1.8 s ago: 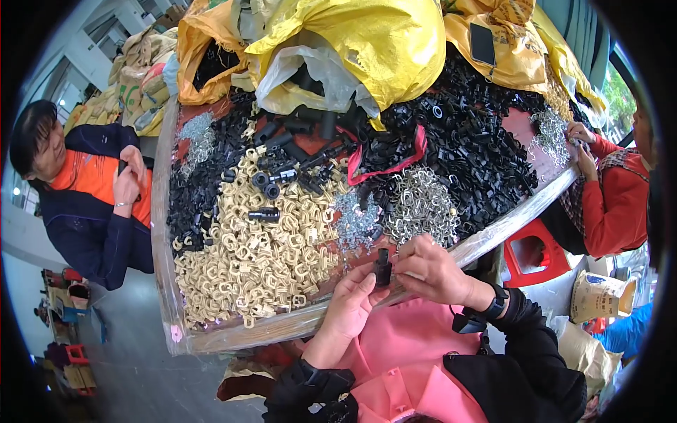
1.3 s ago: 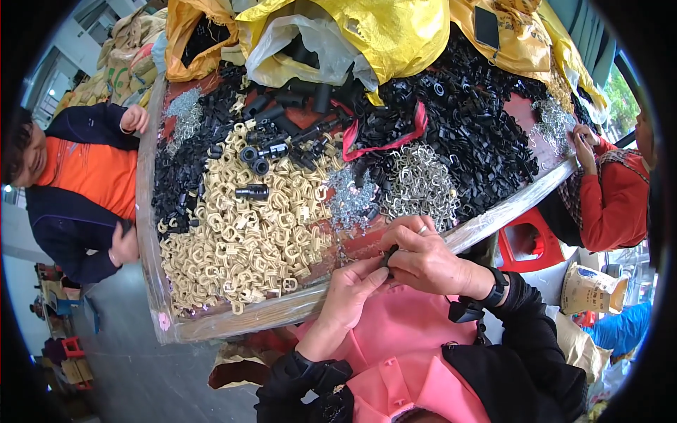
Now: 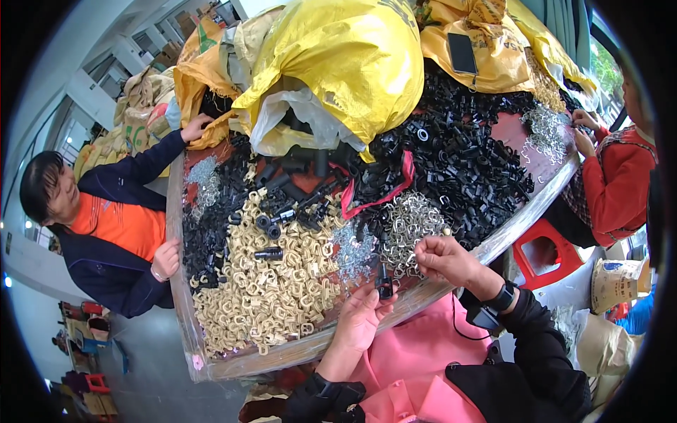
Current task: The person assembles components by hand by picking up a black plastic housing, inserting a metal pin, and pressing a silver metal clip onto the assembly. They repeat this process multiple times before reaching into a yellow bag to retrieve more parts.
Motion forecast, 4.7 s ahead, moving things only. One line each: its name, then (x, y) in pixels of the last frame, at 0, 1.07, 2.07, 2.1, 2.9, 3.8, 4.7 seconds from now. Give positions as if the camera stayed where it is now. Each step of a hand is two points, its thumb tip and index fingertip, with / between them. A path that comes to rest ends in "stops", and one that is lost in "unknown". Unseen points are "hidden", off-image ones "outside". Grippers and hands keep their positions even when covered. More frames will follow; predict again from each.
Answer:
black plastic housing: (384, 283) (386, 292) (390, 293) (389, 294) (331, 297) (334, 283) (348, 296)
left hand: (373, 293)/(383, 283) (369, 302)/(385, 291) (381, 308)/(387, 293) (381, 308)/(387, 292) (327, 310)/(330, 300) (333, 296)/(331, 284) (340, 293)/(348, 288)
right hand: (418, 252)/(418, 259) (399, 300)/(400, 291) (401, 305)/(403, 302) (401, 306)/(403, 302) (349, 275)/(351, 268) (356, 290)/(354, 291) (352, 285)/(355, 283)

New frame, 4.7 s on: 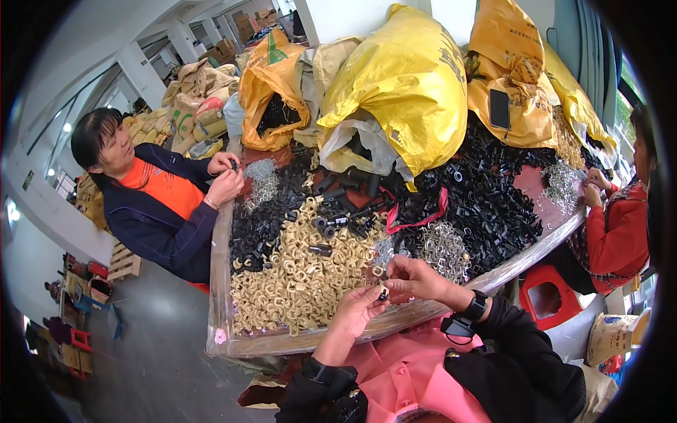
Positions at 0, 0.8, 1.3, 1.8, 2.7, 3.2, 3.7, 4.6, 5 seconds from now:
black plastic housing: (382, 293) (351, 285) (386, 271) (386, 283) (343, 270) (360, 268) (376, 286) hidden hidden
black cylindrical plastic sleeve: hidden hidden hidden hidden hidden (381, 248) (395, 285) (390, 292) (394, 298)
beige plastic ring clip: (384, 290) (352, 290) (385, 275) (369, 276) (342, 277) (355, 273) hidden hidden hidden
left hand: (375, 289)/(381, 288) (346, 293)/(350, 287) (378, 281)/(382, 274) (378, 282)/(384, 276) (334, 277)/(343, 272) (350, 275)/(354, 267) (375, 291)/(378, 279) (373, 289)/(371, 272) (384, 300)/(378, 272)
right hand: (388, 283)/(389, 283) (402, 231)/(403, 231) (394, 278)/(392, 270) (391, 278)/(390, 268) (378, 186)/(375, 182) (380, 263)/(377, 236) (392, 300)/(387, 274) (390, 313)/(376, 273) (399, 327)/(370, 284)

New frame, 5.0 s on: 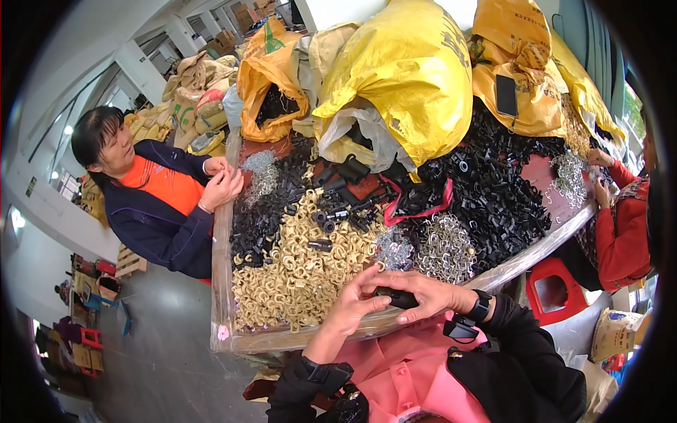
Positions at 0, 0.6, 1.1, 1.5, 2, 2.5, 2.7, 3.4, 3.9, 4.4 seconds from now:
black cylindrical plastic sleeve: (396, 297) (407, 301) (403, 295) (405, 289) (408, 296) (409, 301) (412, 296) (418, 306) (495, 319) hidden
left hand: (385, 299)/(380, 269) (398, 306)/(388, 267) (397, 296)/(384, 258) (396, 295)/(381, 256) (394, 297)/(398, 272) (397, 291)/(397, 274) (388, 283)/(388, 264) (415, 280)/(431, 242) (349, 243)/(345, 229) (354, 228)/(350, 223)
right hand: (399, 328)/(370, 283) (403, 314)/(394, 292) (398, 317)/(392, 276) (399, 310)/(401, 268) (402, 314)/(396, 284) (398, 316)/(388, 285) (401, 311)/(393, 283) (410, 333)/(398, 304) (493, 334)/(495, 319) (447, 296)/(443, 290)

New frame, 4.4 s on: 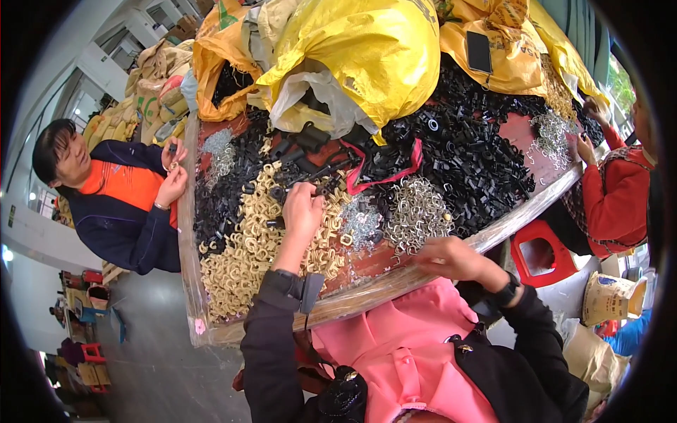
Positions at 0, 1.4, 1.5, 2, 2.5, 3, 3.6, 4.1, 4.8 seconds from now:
black plastic housing: hidden (367, 242) (369, 244) (372, 264) (373, 265) (368, 260) (371, 250) (371, 248) (375, 244)
left hand: (318, 199)/(314, 195) (360, 250)/(370, 239) (359, 252)/(370, 239) (368, 266)/(375, 255) (368, 266)/(375, 260) (360, 268)/(369, 258) (361, 257)/(368, 253) stops
right hand: (425, 268)/(420, 261) (377, 257)/(378, 251) (378, 258)/(379, 252) (379, 271)/(380, 265) (379, 270)/(378, 266) (385, 278)/(377, 268) (414, 229)/(419, 225) (420, 220)/(424, 220) (426, 213)/(430, 213)

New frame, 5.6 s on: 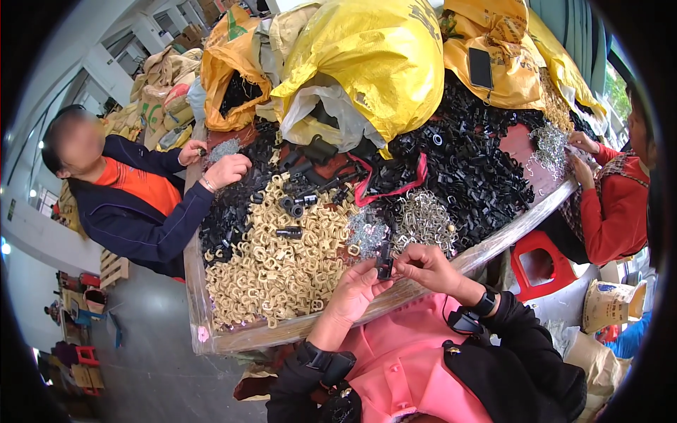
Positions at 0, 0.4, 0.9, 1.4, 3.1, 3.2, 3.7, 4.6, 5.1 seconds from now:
black plastic housing: (384, 261) (384, 264) (389, 268) (384, 268) (364, 272) (365, 272) (369, 274) (380, 274) (368, 270)
left hand: (373, 270)/(385, 261) (374, 275)/(384, 263) (380, 279)/(387, 266) (376, 277)/(383, 271) (360, 282)/(363, 271) (360, 282)/(364, 271) (361, 278)/(365, 273) (368, 276)/(374, 272) (366, 281)/(372, 270)
right hand: (399, 268)/(401, 272) (401, 267)/(403, 269) (396, 276)/(401, 272) (391, 281)/(395, 274) (371, 270)/(378, 273) (370, 270)/(377, 274) (370, 264)/(379, 269) (384, 261)/(393, 266) (416, 244)/(421, 232)

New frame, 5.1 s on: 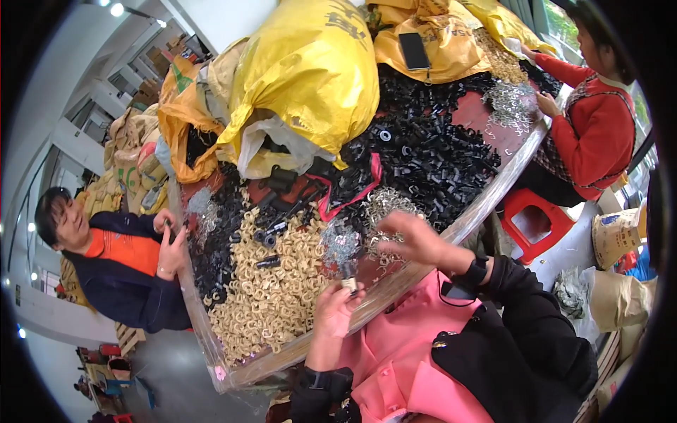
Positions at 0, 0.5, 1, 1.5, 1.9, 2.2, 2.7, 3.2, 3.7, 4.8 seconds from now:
black plastic housing: (347, 278) (357, 260) (352, 254) (362, 257) (396, 254) (409, 238) (402, 237) (397, 236) (339, 263) (302, 273)
beige plastic ring clip: (348, 284) (359, 266) (356, 262) (362, 264) hidden hidden hidden (397, 243) (341, 270) (304, 278)
left hand: (347, 289)/(351, 277) (354, 272)/(357, 262) (353, 266)/(356, 255) (360, 267)/(366, 259) (390, 253)/(398, 249) (397, 242)/(404, 242) (388, 239)/(394, 233) (392, 244)/(397, 235) (334, 275)/(337, 263) (299, 284)/(300, 271)
right hand: (385, 242)/(387, 229) (435, 181)/(439, 181) (357, 253)/(352, 244) (367, 258)/(368, 249) (395, 260)/(405, 240) (405, 252)/(411, 230) (405, 238)/(399, 224) (426, 157)/(423, 145) (367, 198)/(361, 190) (306, 218)/(296, 196)

